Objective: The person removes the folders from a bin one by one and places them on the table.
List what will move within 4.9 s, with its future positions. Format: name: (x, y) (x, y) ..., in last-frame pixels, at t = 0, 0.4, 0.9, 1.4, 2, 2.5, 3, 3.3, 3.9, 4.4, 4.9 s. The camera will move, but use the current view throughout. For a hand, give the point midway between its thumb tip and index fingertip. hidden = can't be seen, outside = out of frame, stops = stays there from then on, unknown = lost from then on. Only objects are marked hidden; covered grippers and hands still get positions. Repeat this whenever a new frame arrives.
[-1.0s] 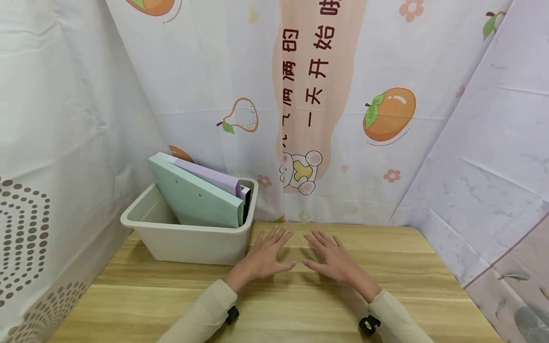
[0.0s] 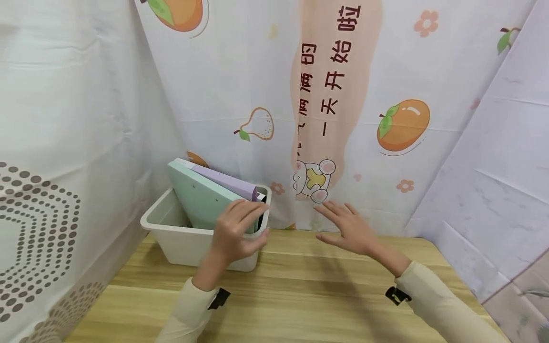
left hand: (265, 219) (246, 227) (244, 236) (239, 240) stops
right hand: (315, 223) (298, 194) (267, 196) (244, 201) (242, 208) (247, 212) (247, 212) (244, 216) (242, 213) (247, 207) (250, 204)

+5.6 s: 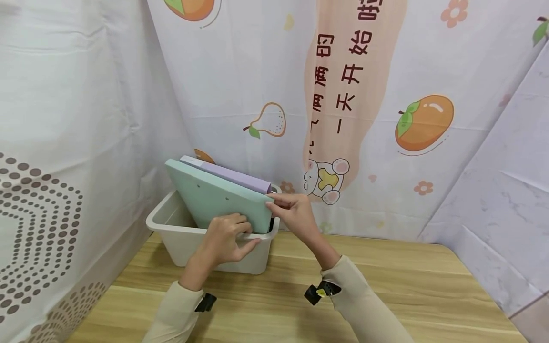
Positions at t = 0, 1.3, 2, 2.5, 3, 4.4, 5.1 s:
mint green folder: (219, 202) (227, 175) (230, 169) (232, 164) (235, 161) (256, 148) (265, 143)
right hand: (263, 202) (298, 189) (307, 196) (310, 195) (315, 194) (348, 188) (374, 190)

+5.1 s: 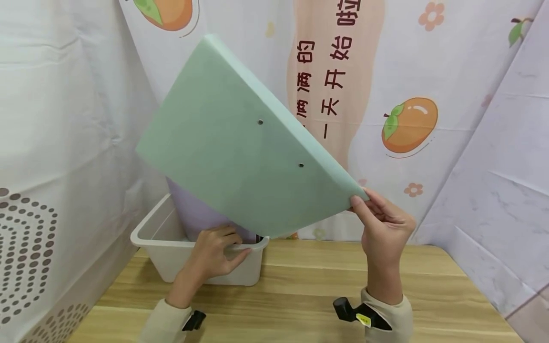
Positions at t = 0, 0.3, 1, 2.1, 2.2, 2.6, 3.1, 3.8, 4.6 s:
mint green folder: (244, 151) (258, 148) (269, 178) (295, 184) (297, 185) (303, 195) (325, 206) (356, 219) (344, 253)
right hand: (359, 194) (367, 191) (369, 184) (392, 176) (394, 177) (402, 186) (425, 194) (467, 205) (425, 226)

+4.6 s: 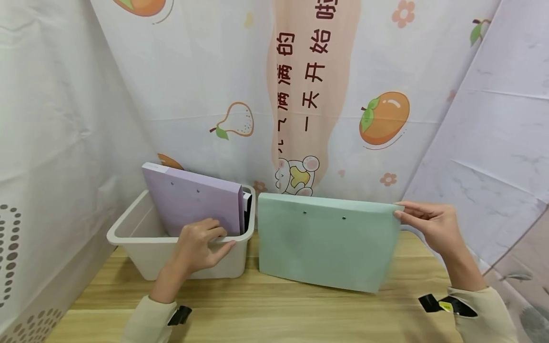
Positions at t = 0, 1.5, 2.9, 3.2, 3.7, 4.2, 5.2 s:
mint green folder: (326, 243) (321, 241) (314, 249) (312, 250) (310, 254) stops
right hand: (399, 213) (387, 216) (370, 215) (365, 214) (359, 211) (357, 211) (353, 214)

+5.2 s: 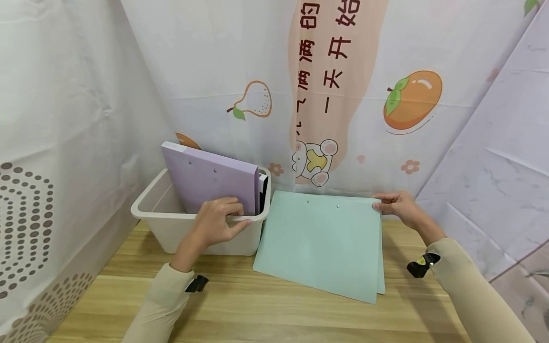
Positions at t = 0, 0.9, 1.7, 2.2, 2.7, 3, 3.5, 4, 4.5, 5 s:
mint green folder: (322, 243) (318, 253) (318, 253) (317, 254) (316, 255) (316, 255) (316, 256) stops
right hand: (371, 203) (362, 207) (361, 210) (360, 210) (359, 213) (359, 214) (359, 216) (360, 218) stops

